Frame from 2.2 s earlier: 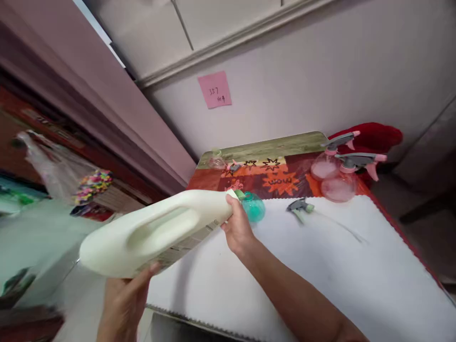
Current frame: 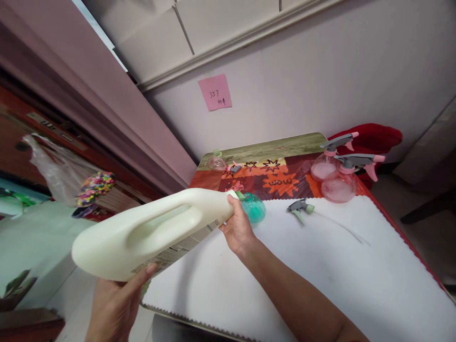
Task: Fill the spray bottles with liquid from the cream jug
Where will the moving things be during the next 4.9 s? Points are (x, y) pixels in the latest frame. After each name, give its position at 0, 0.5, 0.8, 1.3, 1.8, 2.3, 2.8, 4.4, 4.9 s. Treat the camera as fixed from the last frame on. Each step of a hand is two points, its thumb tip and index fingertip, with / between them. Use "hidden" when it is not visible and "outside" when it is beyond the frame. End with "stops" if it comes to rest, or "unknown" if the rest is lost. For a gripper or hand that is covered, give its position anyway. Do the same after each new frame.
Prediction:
cream detergent jug: (157, 233) (153, 236) (151, 237) (149, 237) (147, 237) (147, 238) (146, 239) (142, 242) (141, 242)
left hand: (159, 259)/(139, 230) (154, 265)/(132, 235) (152, 263)/(132, 236) (149, 265)/(127, 237) (150, 266)/(125, 236) (147, 268)/(125, 238) (148, 267)/(125, 237) (145, 271)/(127, 247) unknown

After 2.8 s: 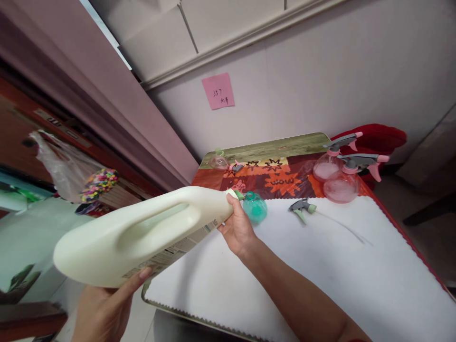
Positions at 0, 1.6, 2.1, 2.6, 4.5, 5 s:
left hand: (150, 262)/(129, 233) (148, 266)/(130, 242) unknown

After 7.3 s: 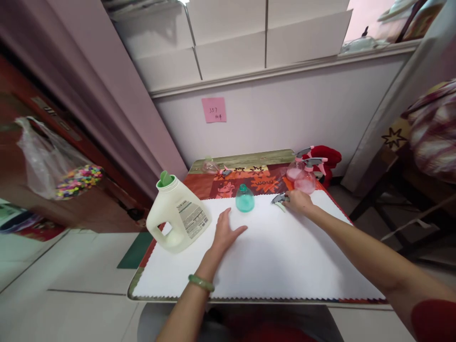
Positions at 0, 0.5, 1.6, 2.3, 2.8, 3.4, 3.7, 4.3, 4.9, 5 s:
green spray bottle body: (244, 199) hidden (238, 231) (235, 231) (230, 230) (229, 224) (233, 232) (230, 233) (236, 231) (236, 229)
grey and green spray head: (280, 199) (323, 147) (243, 181) (241, 173) (245, 176) (252, 181) (252, 188) (253, 186) (260, 187) (261, 187)
right hand: (285, 203)/(286, 199) (311, 152)/(303, 151) (232, 190)/(230, 193) (230, 177)/(229, 191) (231, 179)/(229, 192) (230, 184)/(230, 195) (231, 193)/(231, 202) (238, 185)/(237, 197) (243, 189)/(240, 199) (243, 186)/(241, 198)

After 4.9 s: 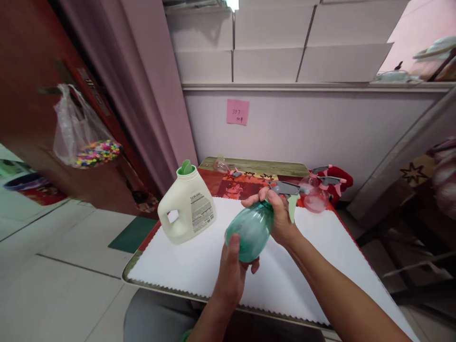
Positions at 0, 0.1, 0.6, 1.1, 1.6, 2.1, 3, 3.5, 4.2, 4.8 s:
green spray bottle body: (249, 231) (251, 229) (239, 226) (287, 190) (293, 194) stops
grey and green spray head: (287, 192) (289, 191) (265, 187) (299, 173) (303, 177) stops
pink spray bottle body: (222, 166) (222, 166) (222, 166) (222, 166) (222, 166) (222, 166) (241, 190) (234, 222) (252, 240) (249, 227)
grey and pink spray head: (236, 174) (236, 174) (236, 174) (236, 174) (236, 174) (236, 174) (260, 181) (238, 182) (273, 188) (278, 187)
left hand: (237, 231)/(247, 232) (248, 240)/(242, 228) (248, 237)/(227, 221) (249, 229)/(238, 216) (248, 234)/(242, 221) (246, 237)/(242, 222) (246, 232)/(225, 210) (249, 235)/(222, 214) (233, 226)/(270, 251) (258, 245)/(259, 235)
right hand: (269, 190)/(263, 200) (270, 188)/(264, 199) (238, 236)/(249, 213) (282, 192)/(295, 183) (287, 194)/(300, 190) (236, 180)/(239, 178) (256, 181)/(255, 179) (253, 195)/(258, 176) (270, 193)/(270, 210) (271, 184)/(269, 203)

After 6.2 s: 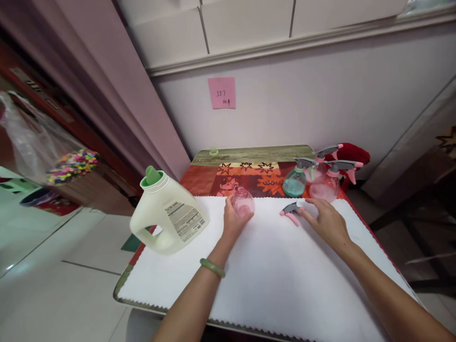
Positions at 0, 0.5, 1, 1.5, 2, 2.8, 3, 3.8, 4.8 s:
cream detergent jug: (167, 214) (167, 214) (167, 214) (164, 216) (173, 239) (174, 235) (169, 232) (162, 219) (159, 211)
left hand: (252, 213)/(236, 195) (241, 230)/(220, 209) (153, 245)/(139, 239) (137, 228)/(137, 231) (153, 237)/(144, 233) (164, 259)/(152, 246) (158, 254)/(147, 242) (154, 239)/(135, 230) (154, 230)/(136, 221)
right hand: (300, 209)/(304, 202) (283, 231)/(283, 217) (256, 252)/(257, 249) (231, 255)/(232, 243) (203, 208)/(206, 201) (211, 201)/(214, 197) unknown

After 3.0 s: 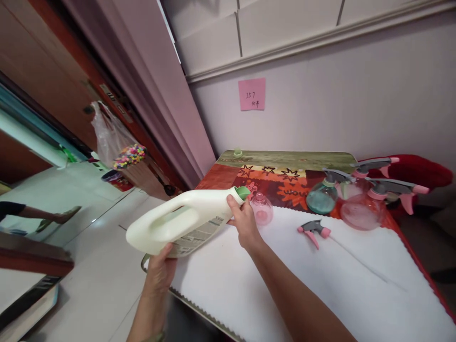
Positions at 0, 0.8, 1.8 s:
cream detergent jug: (185, 223) (179, 212) (178, 205)
left hand: (173, 241)/(168, 228) (170, 229)/(158, 217) (171, 221)/(160, 210)

